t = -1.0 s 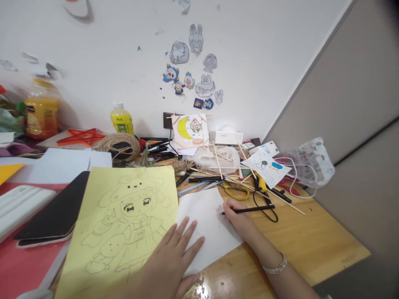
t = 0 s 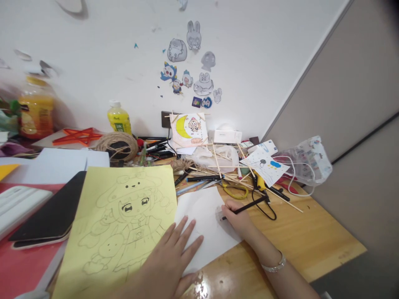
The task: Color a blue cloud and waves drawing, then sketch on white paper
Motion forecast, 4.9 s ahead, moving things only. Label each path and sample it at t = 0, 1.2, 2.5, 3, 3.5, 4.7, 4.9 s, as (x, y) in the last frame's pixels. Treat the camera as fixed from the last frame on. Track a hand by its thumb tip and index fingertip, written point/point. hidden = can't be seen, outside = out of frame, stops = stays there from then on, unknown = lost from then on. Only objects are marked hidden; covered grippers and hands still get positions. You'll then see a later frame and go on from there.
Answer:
black pencil: (245, 208) (248, 211) (253, 222) (244, 214) (236, 211) (230, 220) (229, 220)
left hand: (194, 269)/(204, 238) (193, 272)/(204, 239) (195, 278)/(200, 235) (203, 285)/(203, 239) (198, 283)/(199, 231) stops
right hand: (223, 206)/(231, 216) (223, 203)/(230, 214) (222, 201)/(222, 205) (217, 206)/(218, 207) (209, 208)/(214, 217) (206, 213)/(211, 225) (206, 213)/(210, 225)

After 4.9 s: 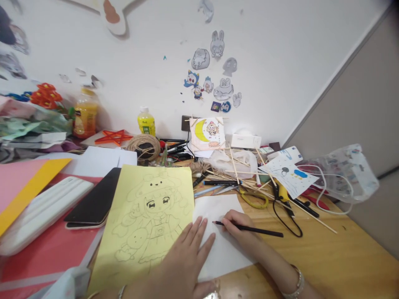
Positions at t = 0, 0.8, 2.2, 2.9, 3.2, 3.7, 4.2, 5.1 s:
black pencil: (248, 228) (251, 229) (254, 225) (254, 225) (254, 223) (256, 223) stops
right hand: (224, 218)/(228, 231) (224, 218)/(231, 233) (229, 216)/(235, 229) (229, 216)/(234, 228) (229, 216)/(234, 229) stops

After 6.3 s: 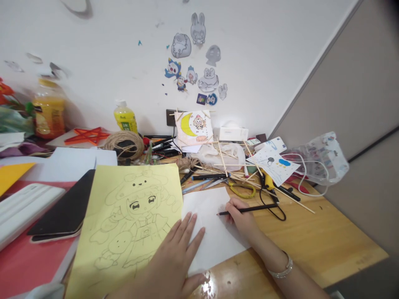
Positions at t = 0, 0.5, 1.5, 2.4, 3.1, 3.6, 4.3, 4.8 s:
black pencil: (247, 209) (248, 210) (249, 208) (251, 208) (256, 205) (252, 205) (233, 212) (233, 213)
left hand: (201, 273)/(206, 231) (201, 273)/(207, 231) (201, 274)/(206, 231) (202, 273)/(207, 231) (200, 272)/(207, 233) (202, 282)/(210, 236) (199, 277)/(212, 238) (199, 276)/(212, 238)
right hand: (224, 206)/(229, 218) (227, 205)/(233, 218) (229, 203)/(235, 215) (231, 203)/(235, 214) (235, 198)/(239, 210) (225, 201)/(224, 207) (211, 214)/(219, 226) (211, 215)/(219, 227)

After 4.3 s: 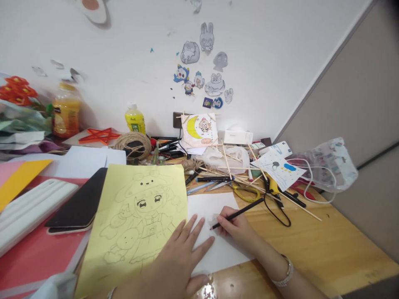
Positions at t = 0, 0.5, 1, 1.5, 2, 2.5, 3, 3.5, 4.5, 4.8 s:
black pencil: (237, 214) (237, 215) (237, 215) (240, 214) (240, 214) (240, 217) (241, 213) (242, 214) (246, 209) (247, 208)
right hand: (215, 215)/(223, 228) (215, 217)/(223, 229) (216, 217)/(226, 230) (218, 216)/(228, 230) (219, 217)/(229, 230) (217, 220)/(226, 232) (221, 217)/(231, 229) (223, 218)/(232, 229) (228, 215)/(239, 223) (230, 213)/(242, 221)

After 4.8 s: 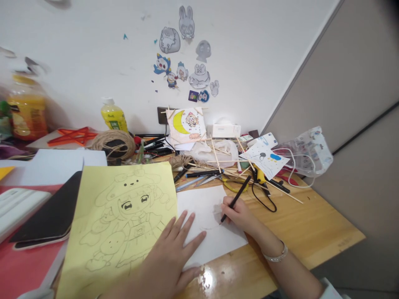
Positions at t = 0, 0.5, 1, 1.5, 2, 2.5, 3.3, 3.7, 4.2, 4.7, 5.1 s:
black pencil: (236, 199) (252, 186) (236, 215) (237, 209) (234, 217) (235, 221) (232, 210) (231, 211) (231, 208) (232, 221) (234, 218)
right hand: (219, 206)/(231, 213) (234, 187)/(240, 199) (220, 203)/(214, 194) (220, 195)/(216, 190) (206, 211)/(210, 215) (205, 212)/(210, 218) (207, 207)/(213, 221) (207, 208)/(213, 220) (207, 207)/(213, 219) (209, 210)/(207, 211) (206, 212)/(216, 221)

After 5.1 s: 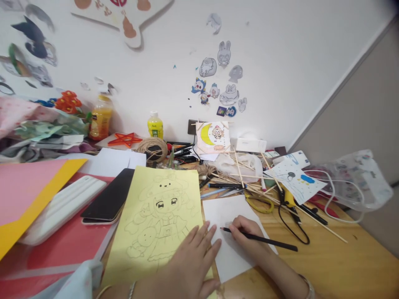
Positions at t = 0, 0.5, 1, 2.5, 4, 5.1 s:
left hand: (216, 287)/(222, 245) (218, 281)/(223, 243) (217, 281)/(224, 243) (211, 277)/(222, 242) stops

